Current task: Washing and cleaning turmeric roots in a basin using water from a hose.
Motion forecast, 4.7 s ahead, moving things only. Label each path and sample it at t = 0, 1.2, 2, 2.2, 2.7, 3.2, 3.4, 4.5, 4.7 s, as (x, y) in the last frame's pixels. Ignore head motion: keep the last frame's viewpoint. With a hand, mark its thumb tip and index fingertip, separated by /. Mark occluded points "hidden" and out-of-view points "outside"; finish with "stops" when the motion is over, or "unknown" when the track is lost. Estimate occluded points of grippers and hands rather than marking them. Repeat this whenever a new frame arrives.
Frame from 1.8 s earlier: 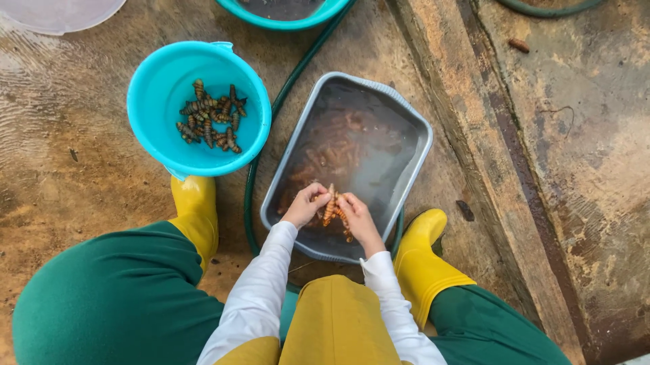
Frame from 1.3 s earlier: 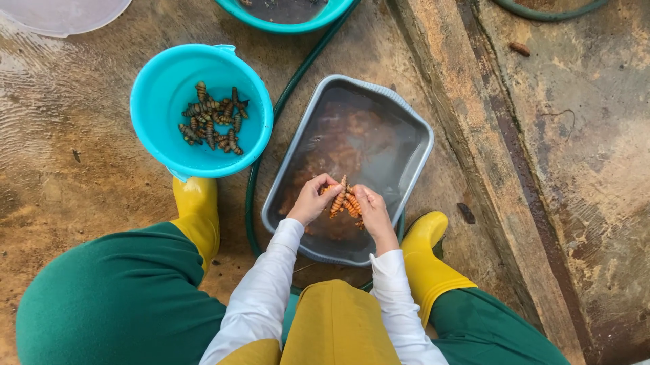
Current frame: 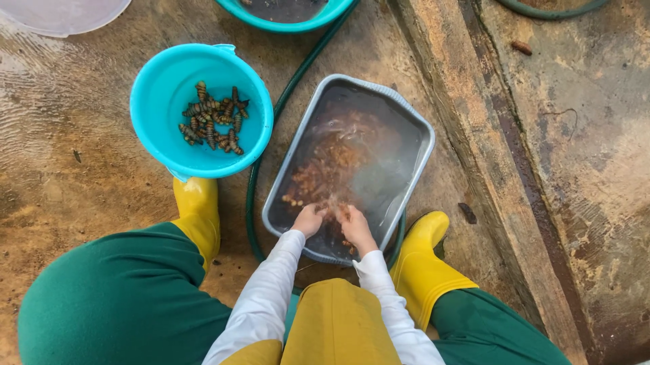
bunch of turmeric roots: (331, 211) (345, 169) (186, 142) (208, 123) stops
bunch of turmeric roots: hidden hidden hidden hidden (335, 206) (340, 207) (328, 212) (345, 197) (343, 186)
left hand: (326, 210)/(323, 205) (353, 185)/(348, 166) (191, 128)/(167, 118) (236, 137)/(210, 117) (333, 210)/(333, 196) (320, 191)/(323, 195) (323, 210)/(323, 201) (340, 189)/(340, 188) (349, 190)/(344, 179)
right hand: (338, 210)/(343, 207) (360, 175)/(355, 170) (328, 233)/(349, 203) (327, 230)/(335, 210) (342, 206)/(341, 194) (363, 199)/(357, 199) (335, 215)/(340, 206) (356, 195)/(353, 190) (361, 187)/(357, 183)

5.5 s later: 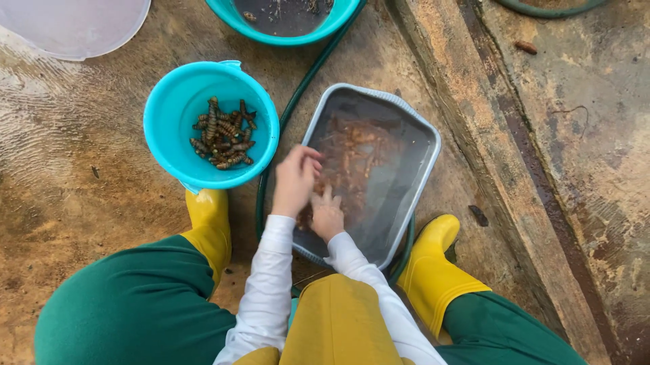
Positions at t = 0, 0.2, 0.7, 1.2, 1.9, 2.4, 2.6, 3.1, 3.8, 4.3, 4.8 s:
bunch of turmeric roots: hidden (330, 205) (335, 211) (344, 199) (335, 216) (337, 206) (340, 205) (340, 203) (330, 214) (336, 216) (266, 139)
left hand: (309, 159)/(317, 156) (322, 194)/(320, 183) (325, 201)/(323, 199) (334, 189)/(343, 188) (328, 210)/(327, 205) (340, 196)/(342, 198) (341, 195)/(340, 197) (345, 198)/(338, 198) (323, 203)/(318, 204) (334, 205)/(332, 197) (245, 130)/(212, 99)
right hand: (313, 220)/(311, 194) (326, 208)/(328, 202) (334, 214)/(338, 203) (361, 200)/(352, 195) (348, 213)/(346, 217) (351, 199)/(347, 200) (361, 196)/(350, 203) (346, 202)/(351, 201) (345, 211)/(346, 214) (348, 212)/(350, 209) (309, 146)/(307, 139)

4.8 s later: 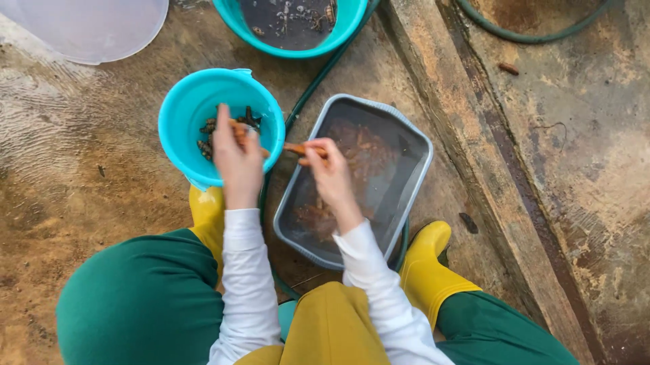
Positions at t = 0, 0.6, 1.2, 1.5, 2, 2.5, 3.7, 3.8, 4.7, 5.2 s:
bunch of turmeric roots: hidden hidden (329, 220) (338, 213) (333, 211) (346, 208) (229, 121) (229, 121) hidden hidden
bunch of turmeric roots: hidden hidden hidden hidden hidden hidden hidden hidden (338, 199) (322, 221)
left hand: (251, 134)/(222, 106) (328, 167)/(328, 165) (332, 224)/(313, 198) (331, 207)/(331, 204) (335, 217)/(321, 191) (334, 196)/(338, 200) (250, 134)/(229, 115) (280, 135)/(275, 123) (312, 194)/(315, 193) (329, 216)/(314, 207)
right hand: (309, 150)/(306, 144) (356, 205)/(372, 185) (326, 234)/(331, 221) (348, 220)/(344, 212) (331, 219)/(342, 204) (353, 215)/(349, 206) (279, 141)/(280, 120) (334, 139)/(335, 128) (353, 201)/(352, 188) (325, 233)/(321, 227)

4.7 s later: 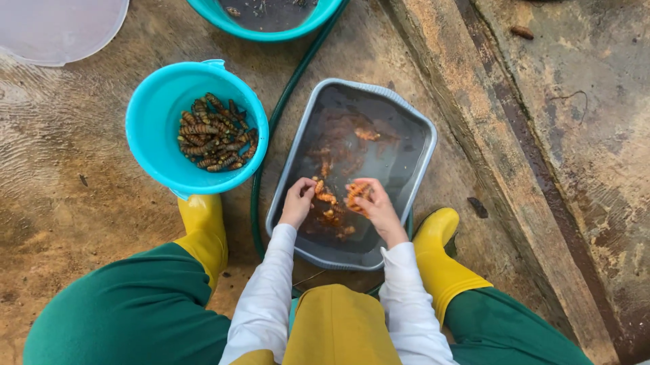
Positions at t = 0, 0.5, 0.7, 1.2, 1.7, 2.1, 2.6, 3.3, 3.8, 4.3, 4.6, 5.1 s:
bunch of turmeric roots: (340, 195) (326, 214) (327, 217) (344, 207) (344, 207) (326, 214) (342, 207) (215, 136) hidden hidden hidden hidden
bunch of turmeric roots: hidden hidden hidden hidden hidden hidden hidden hidden hidden hidden (311, 179) (329, 207)
left hand: (313, 189)/(316, 187) (333, 210)/(317, 200) (332, 206)/(325, 201) (332, 194)/(333, 185) (326, 193)/(331, 193) (327, 208)/(320, 197) (330, 195)/(337, 193) (219, 130)/(212, 112) (244, 127)/(231, 117) (300, 174)/(295, 172) (316, 183)/(294, 172) (312, 188)/(318, 188)
right hand: (355, 198)/(354, 184) (330, 226)/(326, 219) (329, 216)/(333, 203) (355, 210)/(356, 185) (360, 205)/(361, 200) (329, 218)/(338, 205) (354, 208)/(351, 195) (236, 142)/(232, 124) (361, 134)/(375, 117) (305, 155)/(330, 123) (312, 179)/(309, 163) (339, 198)/(329, 192)

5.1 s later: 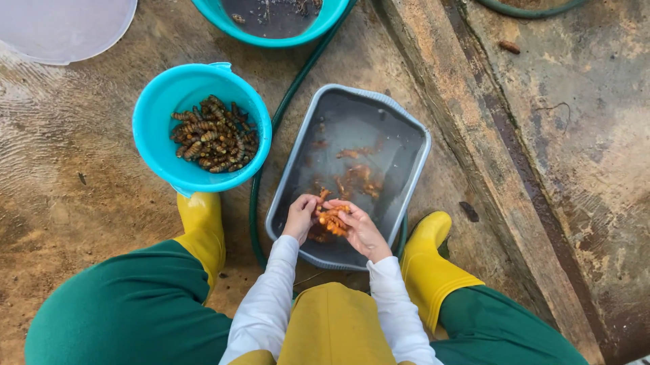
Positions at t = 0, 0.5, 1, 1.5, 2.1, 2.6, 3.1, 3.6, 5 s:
bunch of turmeric roots: (331, 218) (347, 215) (333, 225) (353, 210) (220, 133) hidden hidden hidden hidden
bunch of turmeric roots: hidden hidden hidden hidden hidden hidden (327, 194) (344, 202) (213, 117)
left hand: (315, 199)/(319, 200) (326, 201)/(328, 187) (329, 220)/(320, 220) (344, 196)/(349, 199) (217, 133)/(184, 122) (311, 146)/(310, 143) (326, 195)/(314, 188) (335, 184)/(336, 186) (197, 118)/(163, 104)
right hand: (342, 210)/(332, 204) (367, 208)/(363, 193) (331, 233)/(340, 217) (353, 217)/(356, 207) (230, 149)/(254, 112) (369, 195)/(380, 183) (323, 202)/(329, 188) (344, 201)/(343, 195) (229, 133)/(244, 101)

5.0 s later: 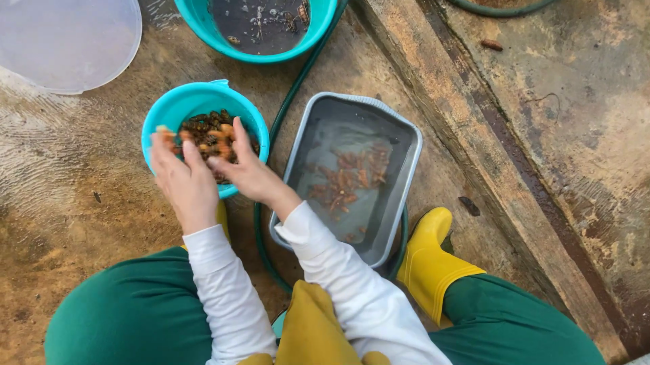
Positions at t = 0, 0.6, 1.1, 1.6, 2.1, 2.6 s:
bunch of turmeric roots: hidden hidden (327, 201) (337, 202) (286, 150) hidden
left hand: (188, 145)/(157, 135) (323, 186)/(323, 184) (322, 201)/(314, 200) (334, 204)/(332, 204) (281, 155)/(278, 146) (275, 151)/(275, 156)
right hand: (219, 156)/(232, 126) (359, 159)/(381, 139) (324, 198)/(333, 186) (339, 199)/(342, 200) (292, 147)/(292, 147) (366, 151)/(371, 142)

